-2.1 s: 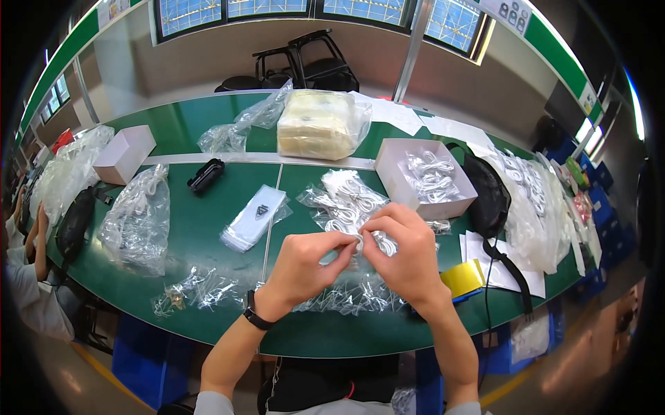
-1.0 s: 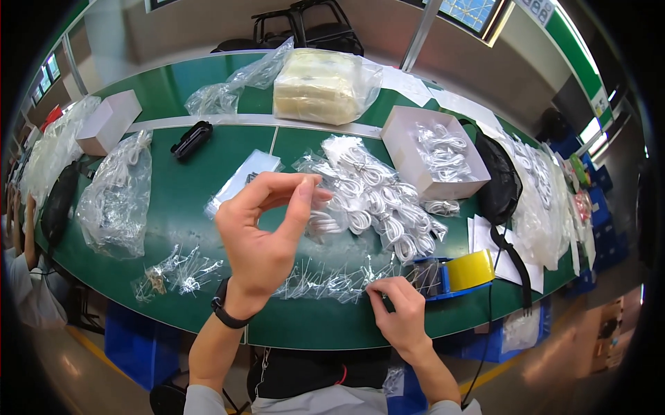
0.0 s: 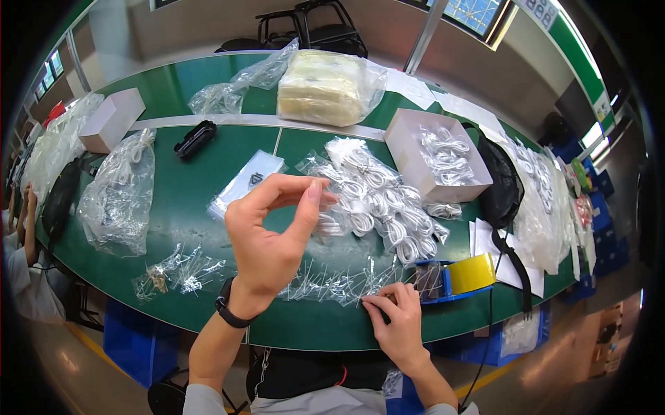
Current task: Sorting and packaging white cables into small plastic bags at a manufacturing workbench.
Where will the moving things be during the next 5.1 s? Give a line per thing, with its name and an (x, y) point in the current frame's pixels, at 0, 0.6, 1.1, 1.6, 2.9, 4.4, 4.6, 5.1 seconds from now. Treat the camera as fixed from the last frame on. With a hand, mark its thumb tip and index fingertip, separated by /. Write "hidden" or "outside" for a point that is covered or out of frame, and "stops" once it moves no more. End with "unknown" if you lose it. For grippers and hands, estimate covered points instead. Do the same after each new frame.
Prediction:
coiled white cable in a small clear bag: (330, 223) (329, 222) (322, 222) (345, 234) (388, 267) (451, 171) (431, 165) (438, 166)
left hand: (317, 189)/(322, 183) (318, 188)/(322, 182) (317, 183)/(324, 184) (338, 200)/(342, 194) (369, 250)/(375, 234) (366, 239)/(372, 226) (368, 245)/(374, 231) (367, 248)/(374, 235)
right hand: (368, 307)/(369, 300) (367, 315)/(367, 300) (382, 274)/(387, 276) (359, 222)/(362, 212) (392, 247)/(399, 234) (464, 176)/(462, 166) (443, 167)/(437, 157) (459, 189)/(452, 176)

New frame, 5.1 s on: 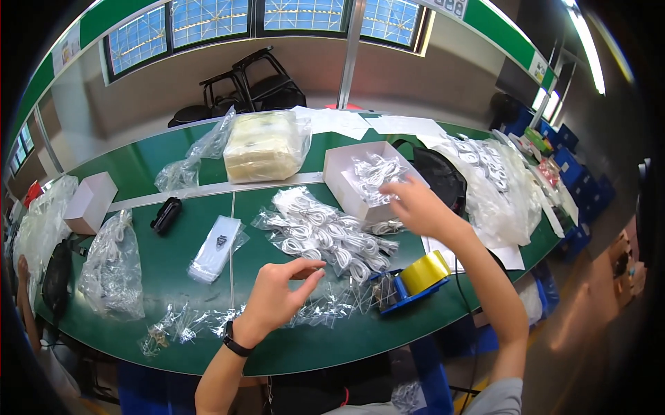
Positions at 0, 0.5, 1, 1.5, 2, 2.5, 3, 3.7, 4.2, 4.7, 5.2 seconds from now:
blue tape dispenser with yellowish tape roll: (412, 281) (417, 281) (412, 282) (416, 285) (415, 282) (409, 311) (417, 301) (450, 296) (441, 313) (424, 323) (420, 321)
strip of clear tape with twist ties stuck on it: (301, 313) (301, 313) (301, 313) (301, 313) (301, 313) (301, 313) (301, 313) (280, 302) (246, 318) (222, 332) (286, 348)
left hand: (319, 276)/(323, 264) (322, 327)/(295, 279) (281, 362)/(253, 312) (273, 359)/(247, 314) (317, 339)/(309, 294) (398, 290)/(391, 297) (411, 291)/(395, 298) (429, 293)/(441, 268) (376, 319)/(374, 279) (340, 314)/(346, 304) (333, 322)/(334, 320)
right hand: (396, 204)/(387, 195) (422, 298)/(427, 249) (428, 298)/(422, 261) (430, 288)/(439, 261) (439, 275)/(436, 254) (422, 309)/(423, 272) (433, 308)/(437, 262) (455, 280)/(450, 293) (467, 301)/(446, 325) (449, 299)/(430, 330) (447, 296)/(428, 327)

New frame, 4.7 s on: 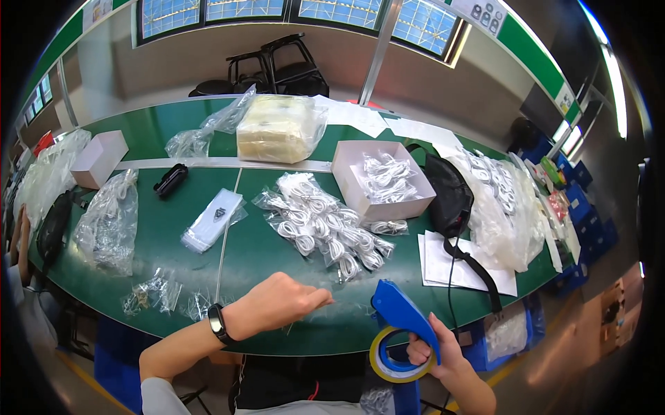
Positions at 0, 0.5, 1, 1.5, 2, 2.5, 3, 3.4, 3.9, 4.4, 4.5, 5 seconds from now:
blue tape dispenser with yellowish tape roll: (403, 330) (400, 326) (397, 325) (392, 329) (393, 351) (382, 353) (383, 347) (377, 353) (382, 352) (397, 297) (442, 255) (414, 246)
strip of clear tape with twist ties stuck on it: (204, 305) (259, 330) (253, 325) (261, 327) (248, 292) (241, 290) (234, 282) (227, 286) (214, 286) (220, 315) (218, 306) (160, 290)
left hand: (321, 305)/(328, 296) (312, 311)/(313, 310) (306, 288)/(312, 308) (335, 307)/(339, 305) (306, 333)/(323, 321) (294, 332)/(316, 319) (290, 323)/(311, 312) (276, 325)/(295, 314) (263, 320)/(277, 313) (317, 325)/(334, 306) (331, 292)/(340, 271) (141, 201)/(154, 192)
right hand: (433, 309)/(409, 338) (432, 306)/(407, 334) (430, 306)/(404, 332) (423, 311)/(399, 338) (418, 350)/(403, 354) (405, 357)/(393, 357) (409, 359)/(379, 352) (406, 369)/(388, 358) (397, 361)/(405, 363) (402, 333)/(438, 324) (407, 291)/(440, 288) (423, 262)/(426, 261)

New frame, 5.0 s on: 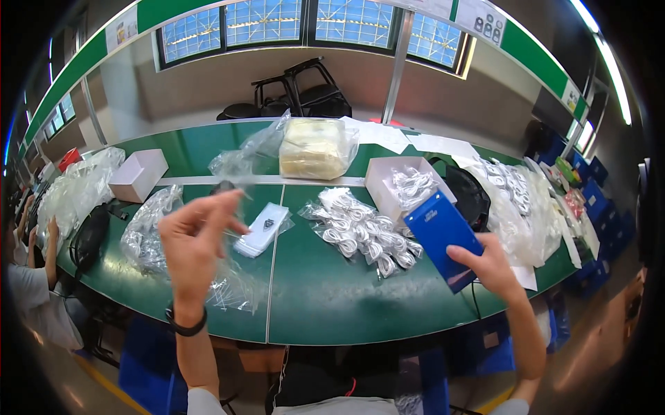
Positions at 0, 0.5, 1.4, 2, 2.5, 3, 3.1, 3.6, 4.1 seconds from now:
blue tape dispenser with yellowish tape roll: (445, 241) (435, 286) (404, 311) (373, 315) (376, 317) (389, 289) stops
strip of clear tape with twist ties stuck on it: (226, 282) (184, 285) (218, 281) (232, 283) (239, 283) (246, 284) (249, 284) (250, 283) (222, 281)
left hand: (229, 200)/(238, 194) (142, 207)/(153, 192) (192, 208)/(204, 204) (214, 210)/(226, 209) (219, 217)/(229, 216) (226, 223)/(234, 221) (226, 223)/(234, 222) (224, 224)/(234, 222) (179, 220)/(224, 230)
right hand: (452, 252)/(455, 253) (457, 274)/(447, 298) (419, 312)/(420, 329) (388, 317)/(393, 330) (394, 325)/(384, 326) (409, 320)/(404, 320) (411, 321)/(407, 321) (405, 328)/(405, 332) (320, 354)/(320, 357)

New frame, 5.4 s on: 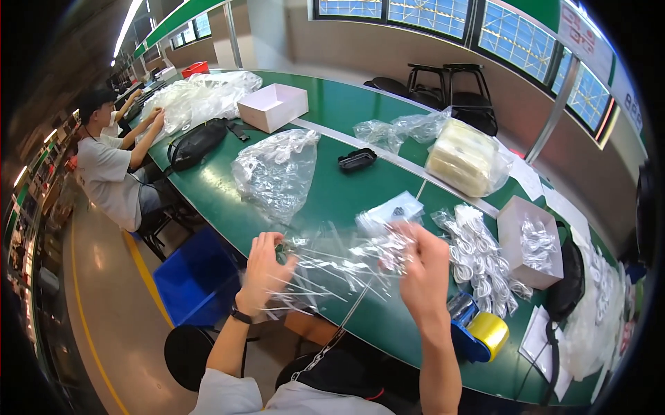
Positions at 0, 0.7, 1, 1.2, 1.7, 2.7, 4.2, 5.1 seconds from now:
strip of clear tape with twist ties stuck on it: (332, 265) (214, 262) (116, 204) (216, 96) (298, 322) (364, 275) hidden hidden
left hand: (295, 252)/(281, 238) (290, 251)/(278, 239) (249, 229)/(249, 223) (267, 248)/(282, 238) (331, 255)/(320, 220) (345, 289)/(361, 265) (399, 302)/(419, 299) (370, 308)/(423, 276)
right hand: (401, 237)/(390, 232) (285, 225)/(291, 217) (257, 132)/(266, 131) (395, 92)/(399, 118) (340, 250)/(343, 245) (350, 285)/(345, 255) (384, 300)/(391, 300) (354, 351)/(368, 328)

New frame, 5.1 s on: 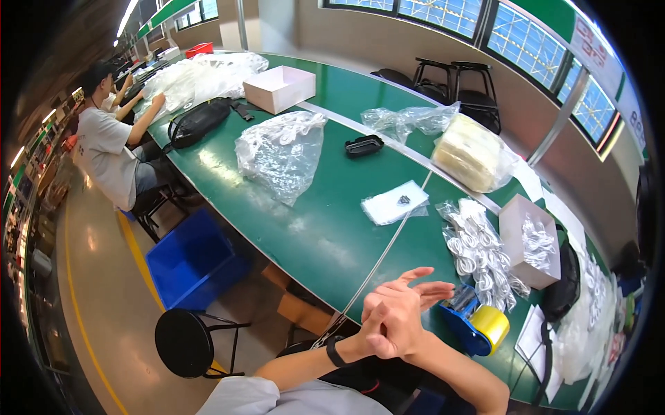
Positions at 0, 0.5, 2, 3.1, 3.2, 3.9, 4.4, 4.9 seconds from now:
blue tape dispenser with yellowish tape roll: (476, 322) (476, 322) (485, 318) (473, 322) (474, 320) (493, 312) stops
strip of clear tape with twist ties stuck on it: hidden hidden (346, 115) (363, 132) stops
left hand: (383, 293)/(431, 265) (417, 279)/(417, 291) (332, 115)/(332, 105) (442, 298)/(431, 302) (443, 295)/(431, 301) (446, 284)/(461, 273) (445, 318)/(463, 285) (435, 307)/(446, 292)
right hand: (364, 339)/(375, 316) (374, 300)/(407, 271) (444, 359)/(467, 335) (471, 346)/(501, 308) (471, 345)/(500, 309) (477, 323)/(495, 307) (467, 309)/(474, 304) (456, 306)/(464, 300)

